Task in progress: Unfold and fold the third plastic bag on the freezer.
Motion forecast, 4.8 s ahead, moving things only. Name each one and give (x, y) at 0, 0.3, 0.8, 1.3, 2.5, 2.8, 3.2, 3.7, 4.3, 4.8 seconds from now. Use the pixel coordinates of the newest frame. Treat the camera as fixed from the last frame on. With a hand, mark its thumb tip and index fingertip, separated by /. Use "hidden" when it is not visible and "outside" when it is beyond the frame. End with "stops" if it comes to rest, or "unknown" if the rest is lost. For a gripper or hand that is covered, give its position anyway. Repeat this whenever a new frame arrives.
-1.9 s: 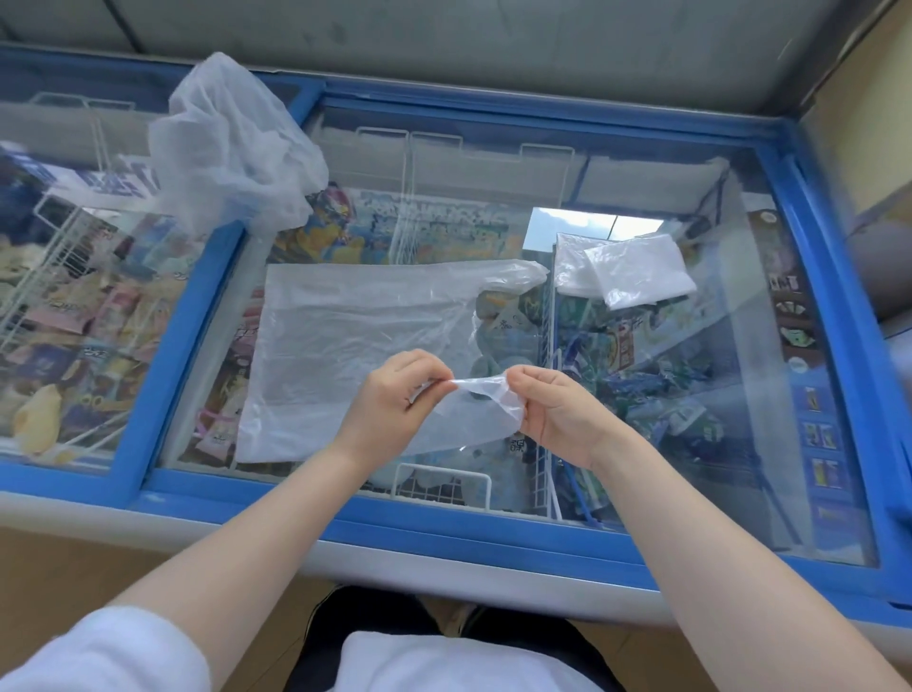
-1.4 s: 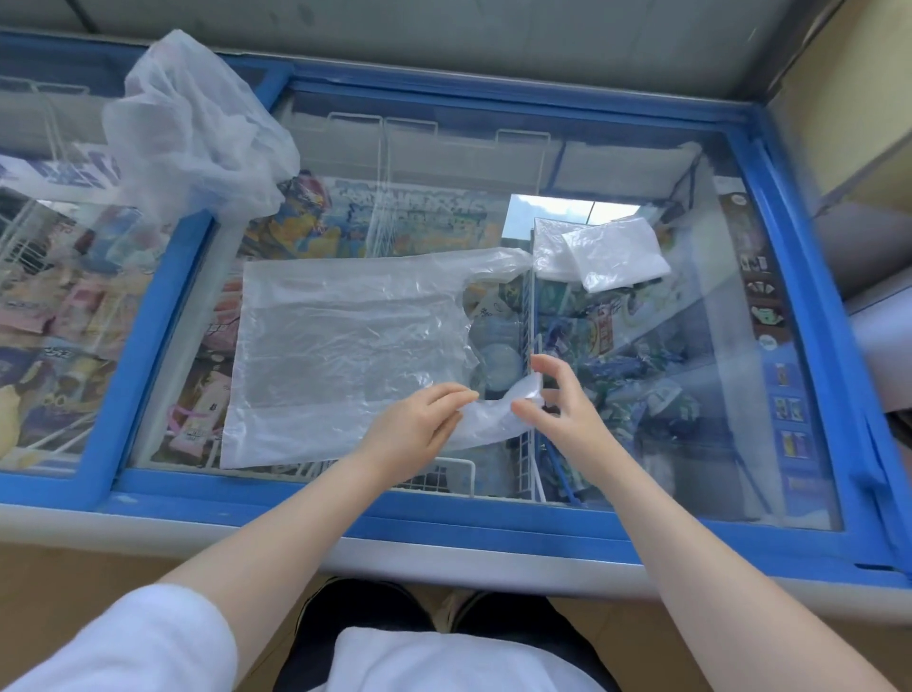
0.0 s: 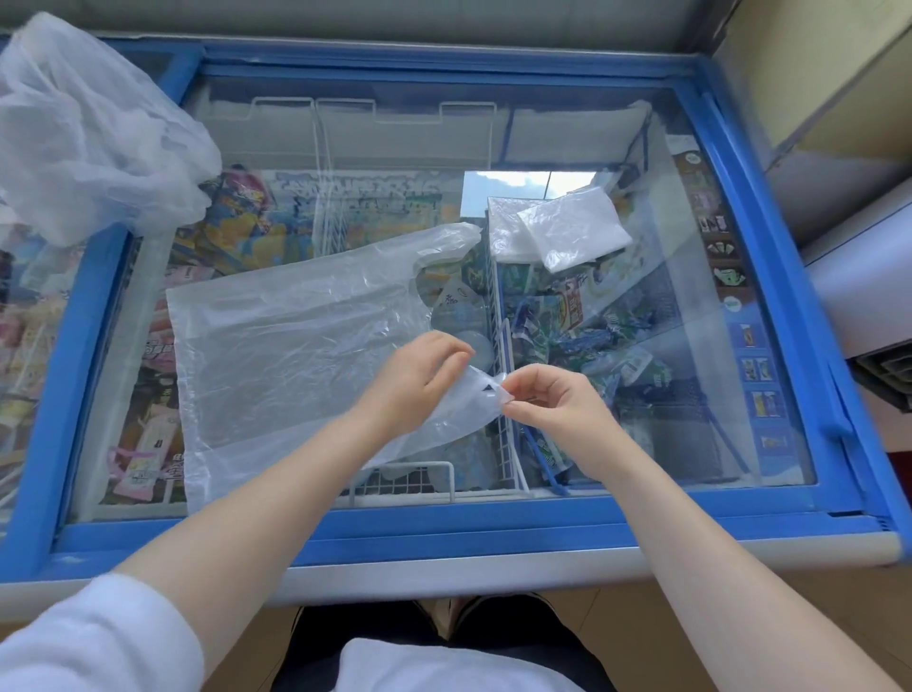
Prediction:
white plastic bag: (316, 364) (310, 355) (305, 347) (307, 355) (347, 372) (333, 341) (332, 339) (336, 341) (359, 362) (337, 391)
left hand: (464, 350)/(467, 355) (503, 360)/(480, 392) (497, 352)/(491, 365) (476, 356)/(491, 321) (453, 221)/(452, 232) (443, 218)/(438, 204) (426, 212)/(433, 221) (428, 229)/(426, 224) (427, 245)/(417, 264) (323, 316)/(323, 271)
right hand: (498, 406)/(496, 397) (516, 393)/(510, 388) (491, 400)/(495, 398) (559, 423)/(557, 415) (460, 240)/(470, 231) (452, 219)/(445, 191) (439, 229)/(438, 222) (478, 207)/(480, 208) (495, 214)/(492, 226) (314, 309)/(330, 270)

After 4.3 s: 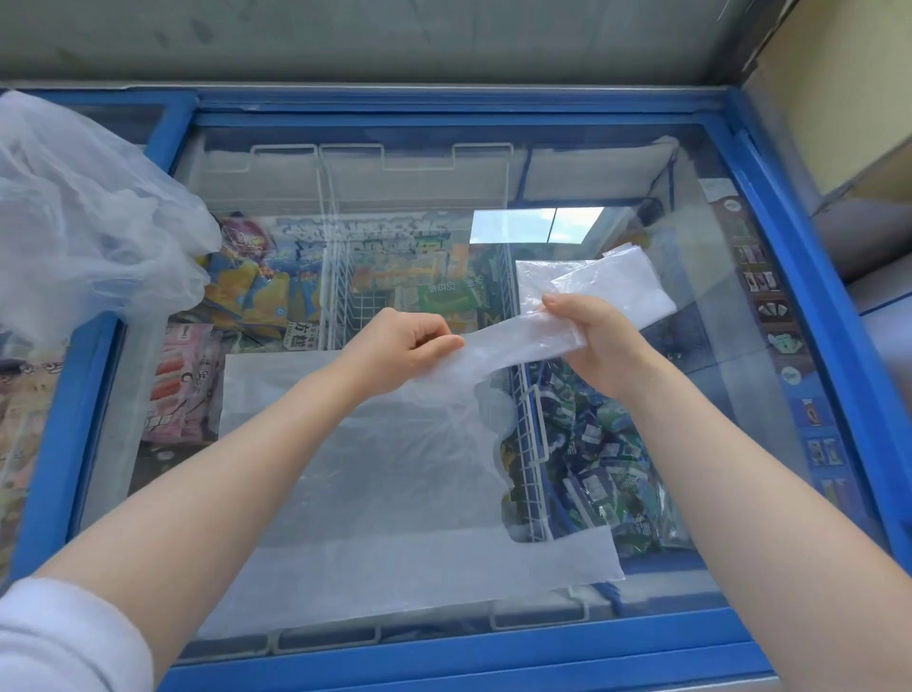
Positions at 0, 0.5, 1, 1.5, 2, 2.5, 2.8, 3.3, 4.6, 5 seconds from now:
white plastic bag: (388, 485) (359, 500) (389, 478) (358, 485) (361, 486) (338, 502) (323, 478) (346, 435) (401, 413) (389, 426)
left hand: (458, 336)/(447, 358) (340, 412)/(337, 353) (338, 433)/(314, 363) (277, 516)/(264, 434) (278, 631)/(286, 553) (238, 582)/(252, 572) (182, 458)/(209, 475) (232, 415)/(218, 434) (333, 478)/(295, 372) (326, 495)/(313, 384)
right hand: (536, 300)/(534, 319) (331, 409)/(345, 355) (487, 387)/(524, 344) (445, 502)/(481, 446) (439, 584)/(410, 564) (366, 601)/(386, 514) (360, 430)/(377, 432) (378, 379)/(389, 379) (322, 429)/(337, 384) (453, 395)/(490, 340)

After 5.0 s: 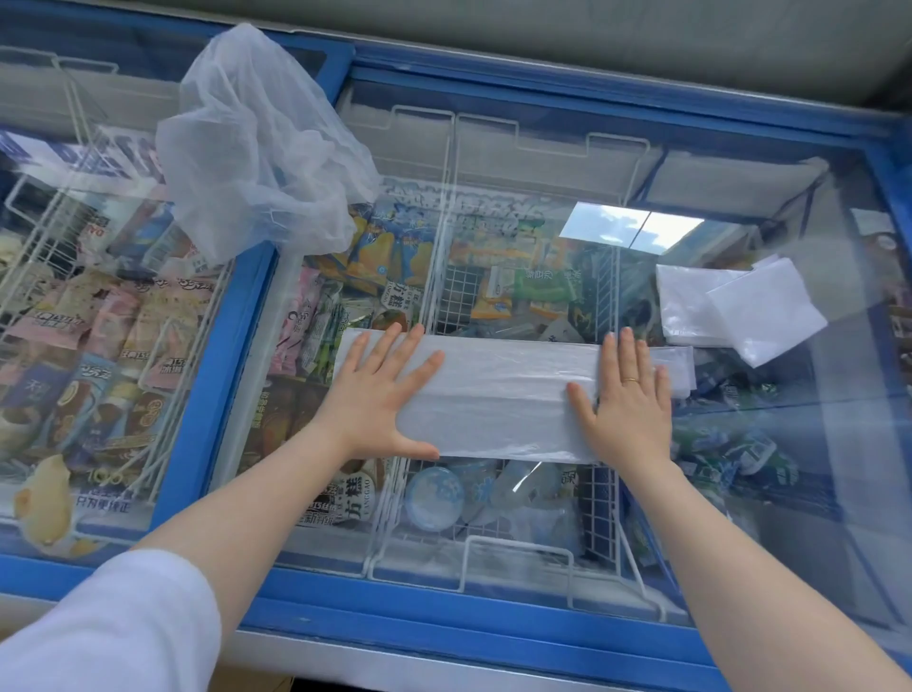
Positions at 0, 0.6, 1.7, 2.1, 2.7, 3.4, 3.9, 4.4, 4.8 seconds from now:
white plastic bag: (506, 397) (474, 391) (472, 390) (502, 379) (526, 414) (472, 393) (483, 404) (482, 388) (485, 388)
left hand: (441, 448)/(442, 343) (596, 437)/(583, 361) (579, 455)/(556, 356) (581, 413)/(574, 344) (606, 502)/(599, 413) (412, 408)/(415, 408) (458, 382)/(455, 332) (468, 346)/(456, 303) (501, 398)/(499, 320)
right hand: (573, 380)/(612, 334) (584, 387)/(627, 338) (573, 382)/(592, 356) (628, 359)/(628, 364) (660, 474)/(645, 477) (465, 320)/(487, 340) (480, 325)/(488, 341) (524, 362)/(531, 354) (508, 386)/(528, 349)

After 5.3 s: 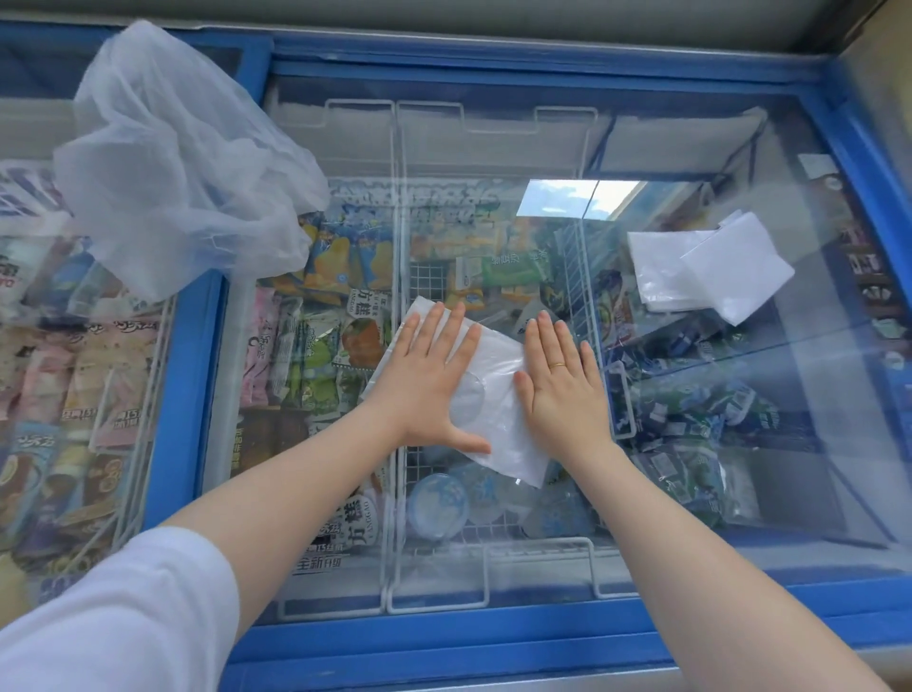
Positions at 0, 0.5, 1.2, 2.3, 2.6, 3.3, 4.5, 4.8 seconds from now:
white plastic bag: (484, 394) (480, 391) (512, 430) (488, 391) (491, 384) (488, 376) (464, 384) (457, 392)
left hand: (491, 441)/(476, 317) (475, 484)/(496, 451) (479, 472)/(505, 445) (444, 389)/(413, 353) (473, 404)/(442, 356) (482, 395)/(450, 351) (469, 410)/(427, 341) (465, 425)/(412, 341)
right hand: (521, 369)/(533, 316) (536, 397)/(551, 345) (573, 446)/(537, 411) (534, 351)/(544, 377) (520, 346)/(524, 342) (514, 322)/(528, 340) (453, 394)/(444, 347) (484, 378)/(481, 326)

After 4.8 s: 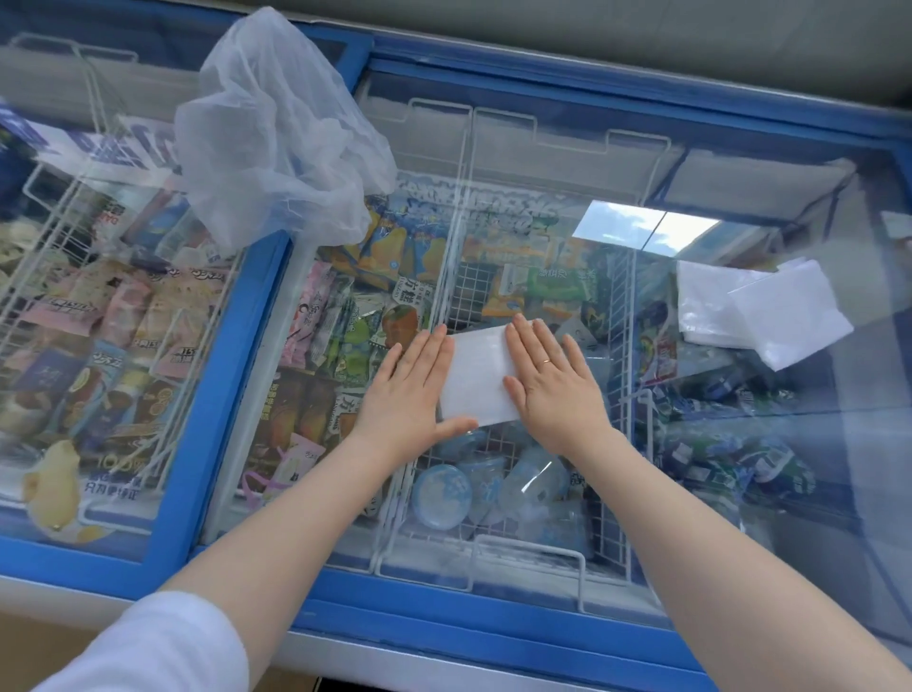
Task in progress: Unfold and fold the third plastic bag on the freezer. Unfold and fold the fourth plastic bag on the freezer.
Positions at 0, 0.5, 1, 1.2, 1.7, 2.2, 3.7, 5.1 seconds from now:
white plastic bag: (477, 377) (493, 376) (634, 351) (736, 322) (767, 324) (725, 304) (743, 292) (743, 292)
crumpled translucent plastic bag: (281, 140) (281, 140) (281, 140) (281, 140) (281, 140) (281, 140) (309, 147) (572, 391)
left hand: (480, 413)/(446, 326) (483, 420)/(450, 313) (605, 342)/(583, 337) (721, 307)/(720, 307) (743, 311)/(744, 310) (713, 296)/(706, 234) (201, 210)/(201, 166) (613, 488)/(538, 304)
right hand: (507, 373)/(514, 325) (516, 376)/(532, 337) (688, 329)/(686, 319) (793, 299)/(781, 309) (822, 295)/(817, 300) (781, 283)/(804, 260) (271, 200)/(288, 153) (688, 312)/(671, 342)

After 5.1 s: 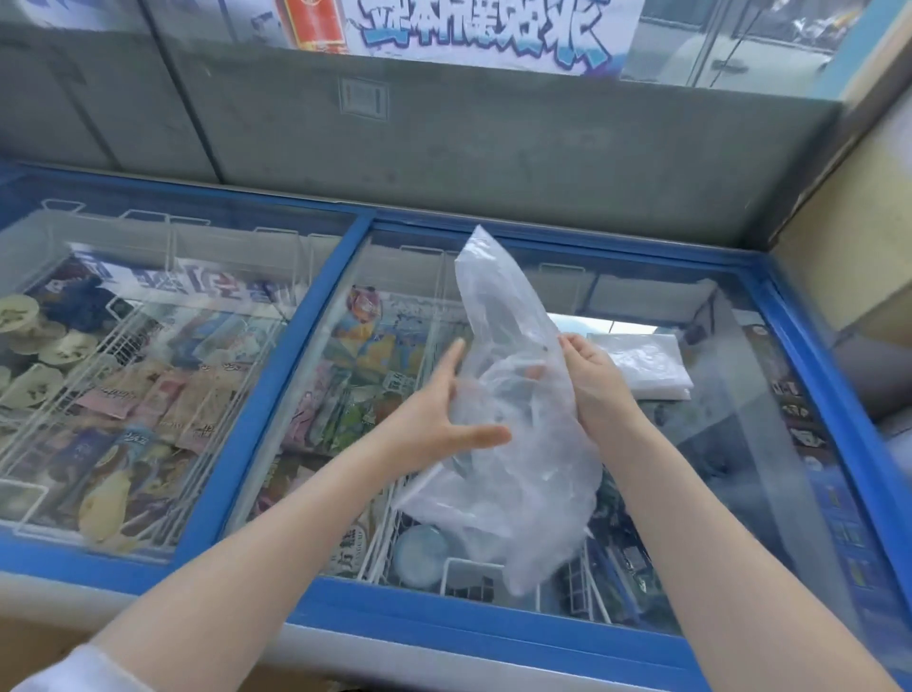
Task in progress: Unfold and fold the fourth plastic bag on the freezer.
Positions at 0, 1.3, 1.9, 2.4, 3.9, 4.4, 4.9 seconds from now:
crumpled translucent plastic bag: (516, 428) (494, 418) (478, 413) (519, 471) (537, 462) (495, 483) (510, 517)
left hand: (511, 430)/(467, 335) (495, 411)/(439, 312) (387, 392)/(395, 394) (536, 409)/(521, 432) (512, 382)/(499, 417) (394, 388)/(417, 411) (444, 399)/(442, 423)
right hand: (552, 337)/(541, 351) (523, 391)/(524, 419) (605, 374)/(561, 363) (630, 334)/(580, 344) (653, 422)/(601, 452) (665, 412)/(670, 408) (517, 424)/(518, 403)

